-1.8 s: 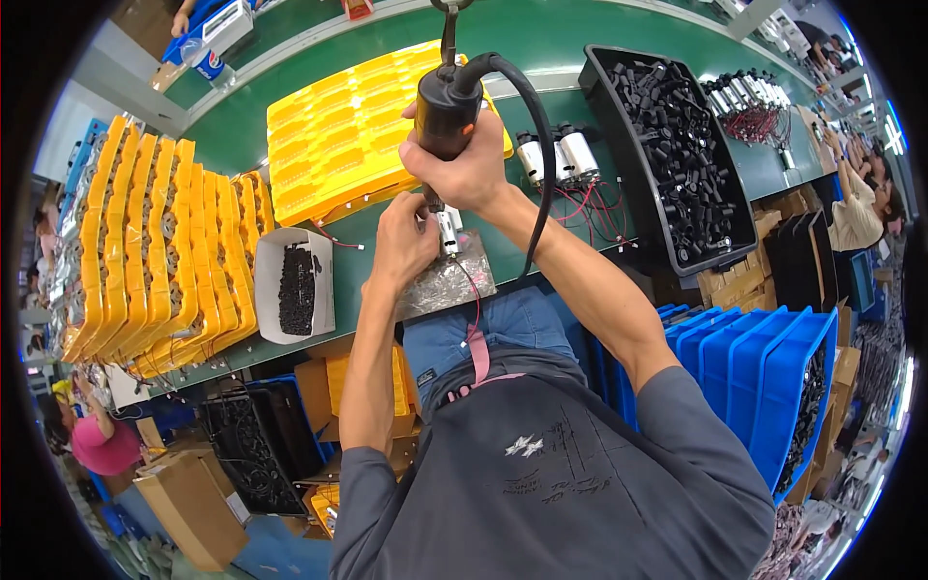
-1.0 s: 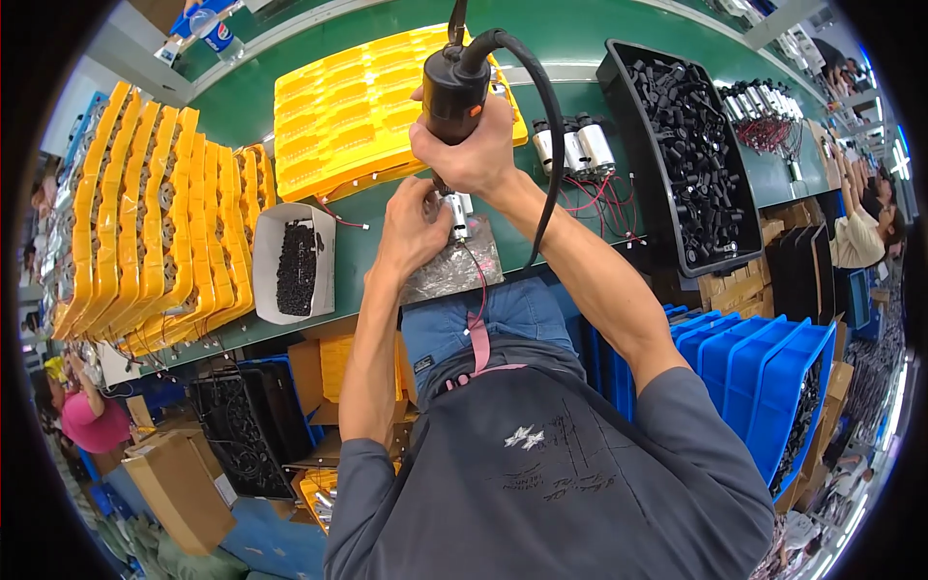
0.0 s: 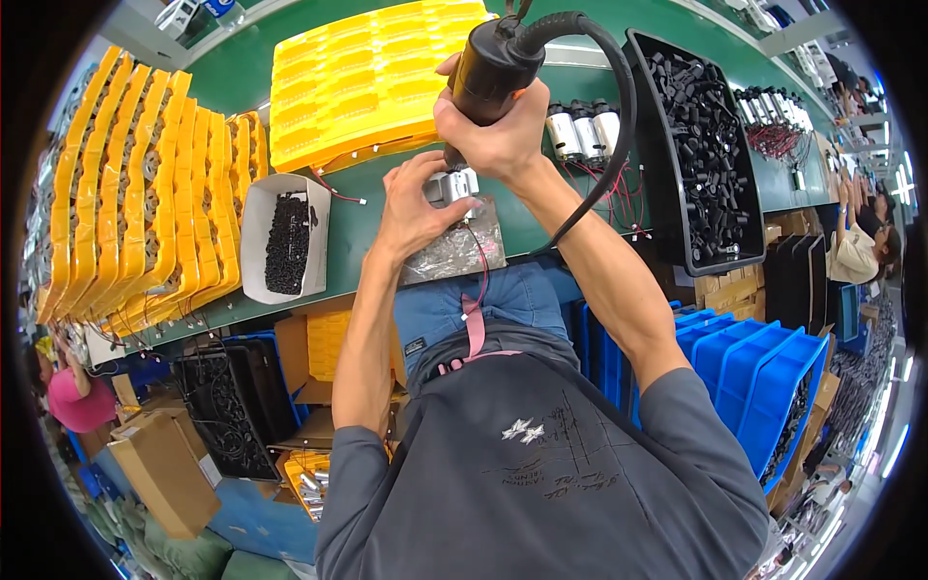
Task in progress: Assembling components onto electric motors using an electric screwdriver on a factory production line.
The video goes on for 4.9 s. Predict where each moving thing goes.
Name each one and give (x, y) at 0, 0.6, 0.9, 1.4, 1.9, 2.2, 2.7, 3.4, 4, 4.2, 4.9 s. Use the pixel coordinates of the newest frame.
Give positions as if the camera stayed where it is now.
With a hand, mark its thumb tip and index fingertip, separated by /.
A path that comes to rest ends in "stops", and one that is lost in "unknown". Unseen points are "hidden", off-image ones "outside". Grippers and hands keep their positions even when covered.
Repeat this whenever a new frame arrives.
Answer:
black electric screwdriver: (489, 75) (486, 79) (481, 76) (470, 76) (481, 80) (479, 80) (454, 81) (476, 89) (643, 199) (671, 253) (659, 319)
silver motor with red wire: (461, 187) (462, 189) (462, 189) (462, 184) (463, 185) (463, 185) (462, 183) (465, 185) (472, 180) (458, 180) (557, 112)
left hand: (472, 208)/(452, 168) (472, 208)/(452, 168) (478, 203)/(453, 160) (473, 202)/(444, 158) (474, 203)/(453, 169) (475, 205)/(453, 167) (477, 202)/(443, 155) (480, 201)/(445, 151) (481, 200)/(448, 150) (467, 199)/(439, 154) (576, 109)/(542, 74)
right hand: (437, 105)/(441, 76) (435, 107)/(437, 81) (432, 105)/(433, 80) (426, 96)/(434, 62) (433, 110)/(435, 81) (430, 106)/(433, 79) (415, 115)/(416, 86) (427, 124)/(417, 83) (591, 217)/(602, 139) (595, 278)/(607, 211) (527, 345)/(527, 280)

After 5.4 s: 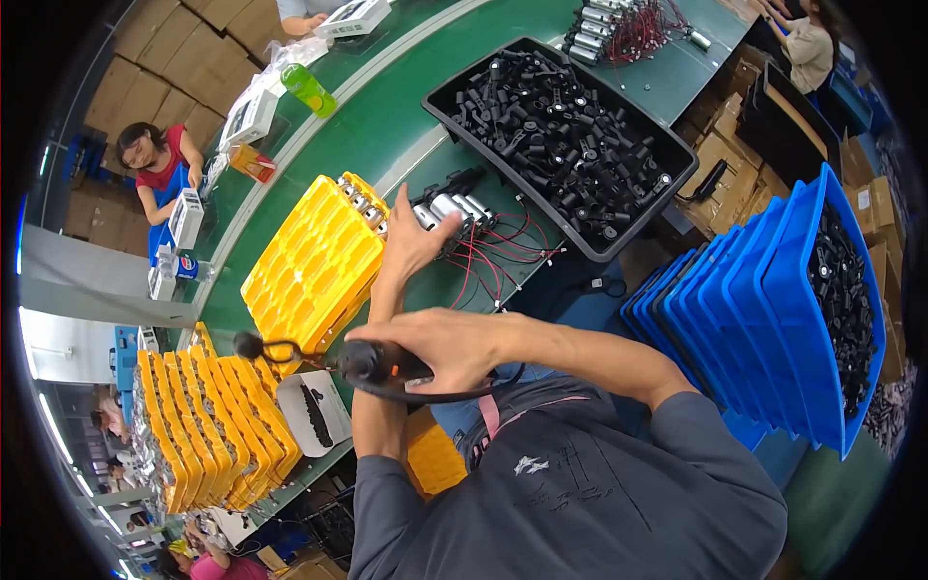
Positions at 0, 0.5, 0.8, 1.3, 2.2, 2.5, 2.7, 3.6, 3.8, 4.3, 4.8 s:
black electric screwdriver: (380, 362) (333, 248) stops
bunch of wired silver motors: (455, 209) (445, 209) (438, 210) (459, 203) (391, 110) (391, 110) (381, 111) hidden hidden (442, 47) (442, 47)
empty yellow plastic tray: (309, 265) (309, 265) (309, 265) (309, 265) (309, 265) (309, 265) (325, 270) (290, 530) (415, 556) (439, 475) (465, 440)
left hand: (451, 215)/(403, 188) (456, 242)/(422, 191) (465, 219)/(431, 197) (468, 203)/(442, 202) (374, 96)/(349, 108) (307, 139)/(303, 149) (268, 248)/(260, 264) outside outside (394, 502)/(396, 506) (480, 467)/(473, 461)
right hand: (405, 389)/(357, 341) (398, 263)/(355, 241) (442, 187)/(478, 200) (459, 194)/(464, 202) (362, 95)/(368, 99) (364, 94)/(395, 82) (366, 94)/(391, 77) (415, 119)/(403, 100) (415, 96)/(407, 64) (331, 288)/(295, 286) (368, 288)/(354, 253)

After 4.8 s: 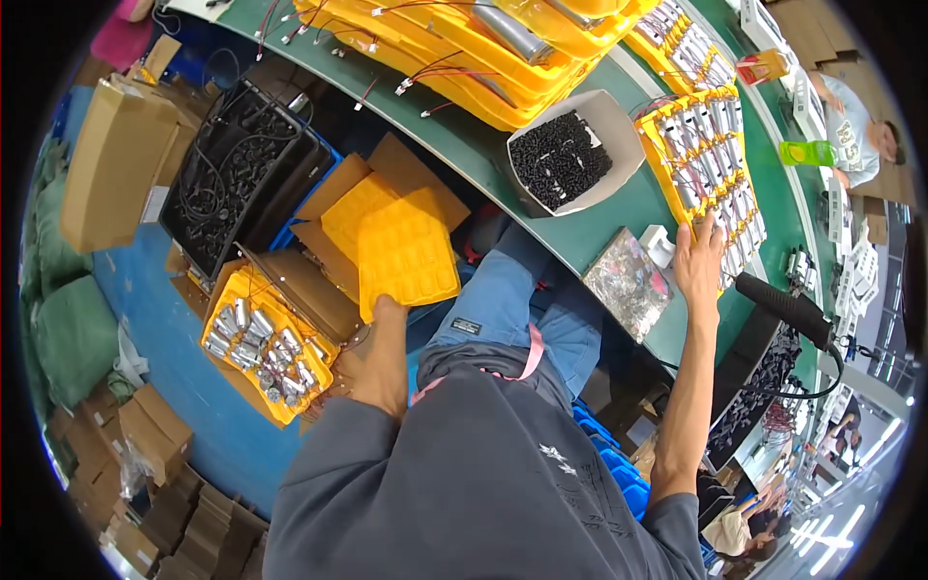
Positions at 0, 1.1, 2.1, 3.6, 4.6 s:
yellow tray of motors: (703, 181) (698, 192) (777, 205) (760, 163) (727, 170)
yellow tray of motors: (679, 46) (679, 46) (679, 46) (743, 200) (666, 209)
left hand: (386, 286)/(387, 273) (698, 125)/(667, 102) (806, 146)/(775, 119) (742, 141)/(721, 138) (685, 131)/(662, 125)
right hand: (685, 226)/(712, 211) (796, 389)/(794, 377) (796, 251)/(788, 251) (791, 212)/(776, 209) (753, 227)/(732, 207)

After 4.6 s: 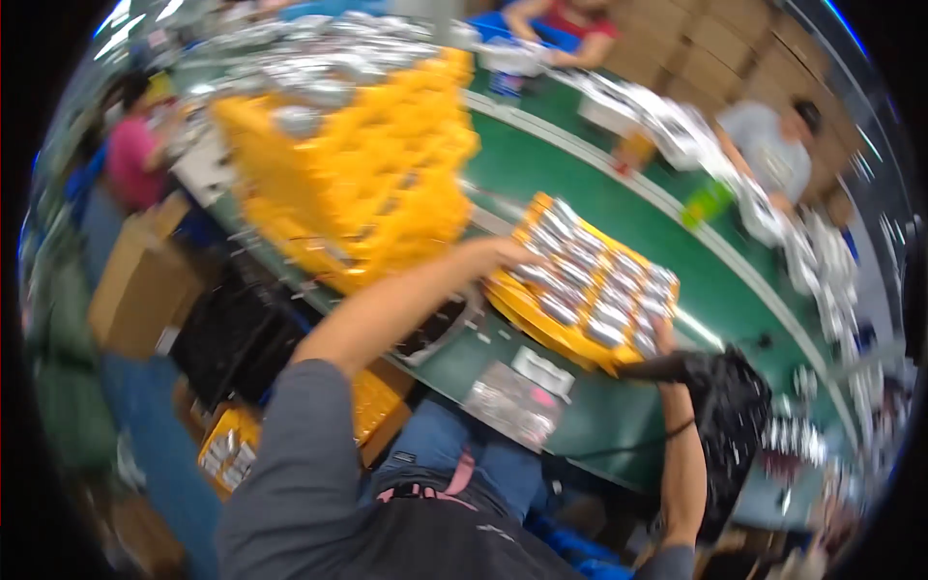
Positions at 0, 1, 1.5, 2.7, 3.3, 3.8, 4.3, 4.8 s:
yellow tray of motors: (592, 280) (599, 305) (613, 326) (613, 326) (602, 314) (603, 309) (606, 298) (605, 282)
silver motor with red wire: hidden (628, 362) hidden (727, 386) (718, 372) (637, 371) (672, 404) (677, 365)
left hand: (545, 264)/(543, 266) (482, 320)/(478, 298) (510, 413)/(487, 363) (509, 424)/(498, 366) (574, 367)/(614, 332) (573, 357)/(607, 328) (589, 349)/(617, 313) (534, 233)/(514, 240)
right hand: (655, 317)/(636, 310) (620, 367)/(636, 340) (612, 359)/(623, 336) (753, 376)/(739, 363) (704, 373)/(711, 361) (633, 364)/(637, 368) (670, 389)/(673, 391) (671, 349)/(670, 349)

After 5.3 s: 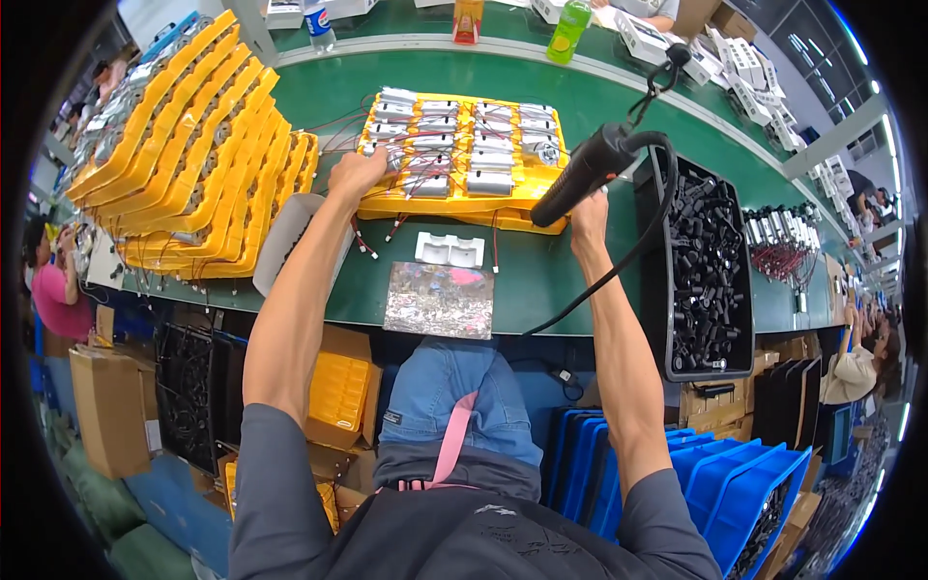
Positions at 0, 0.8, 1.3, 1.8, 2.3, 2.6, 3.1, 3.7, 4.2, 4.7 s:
silver motor with red wire: (590, 225) (530, 385) (334, 321) (410, 331) (539, 380) (586, 366) (543, 377) (472, 385) (459, 330) (469, 256)
black plastic crank arm: hidden hidden hidden hidden (750, 315) (724, 324) (608, 345) (511, 344) (469, 290) (471, 233)
left hand: (383, 145)/(358, 165) (534, 408)/(525, 360) (322, 308)/(342, 300) (414, 336)/(409, 323) (538, 396)/(522, 381) (583, 382)/(567, 361) (549, 393)/(537, 371) (454, 362)/(509, 401) (478, 339)/(465, 320) (482, 278)/(447, 261)
right hand: (571, 175)/(574, 172) (512, 416)/(559, 338) (403, 409)/(402, 375) (725, 310)/(738, 316) (739, 316)/(736, 306) (704, 349)/(691, 311) (580, 352)/(575, 327) (502, 361)/(501, 329) (473, 306)/(472, 289) (468, 236)/(474, 231)

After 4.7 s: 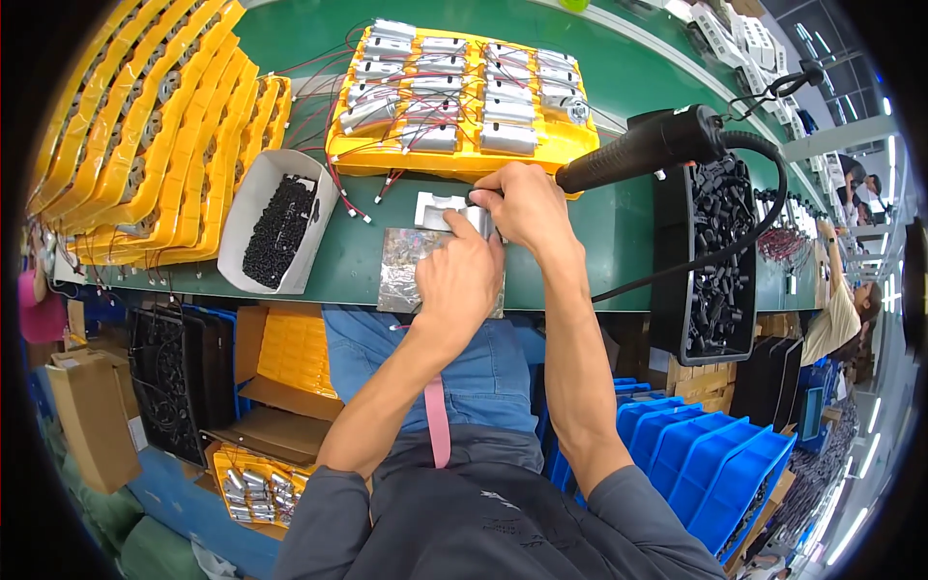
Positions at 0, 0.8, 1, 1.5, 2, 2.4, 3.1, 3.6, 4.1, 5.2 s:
black electric screwdriver: (641, 149) (641, 149) (641, 149) (641, 149) (641, 149) (641, 149) (678, 271) (662, 283) (651, 278) (525, 83)
left hand: (491, 246)/(449, 225) (484, 238)/(453, 229) (484, 237)/(451, 223) (480, 236)/(447, 226) (264, 242)/(250, 222) (279, 256)/(272, 249) (429, 269)/(431, 261) (500, 306)/(500, 294) (499, 303)/(488, 295) (455, 211)/(460, 200)
right hand: (476, 198)/(482, 191) (472, 198)/(475, 192) (476, 200)/(475, 193) (474, 196)/(472, 194) (515, 211)/(507, 185) (707, 281)/(733, 251) (629, 279)/(653, 209) (645, 289)/(647, 212) (615, 282)/(623, 207) (459, 102)/(487, 92)

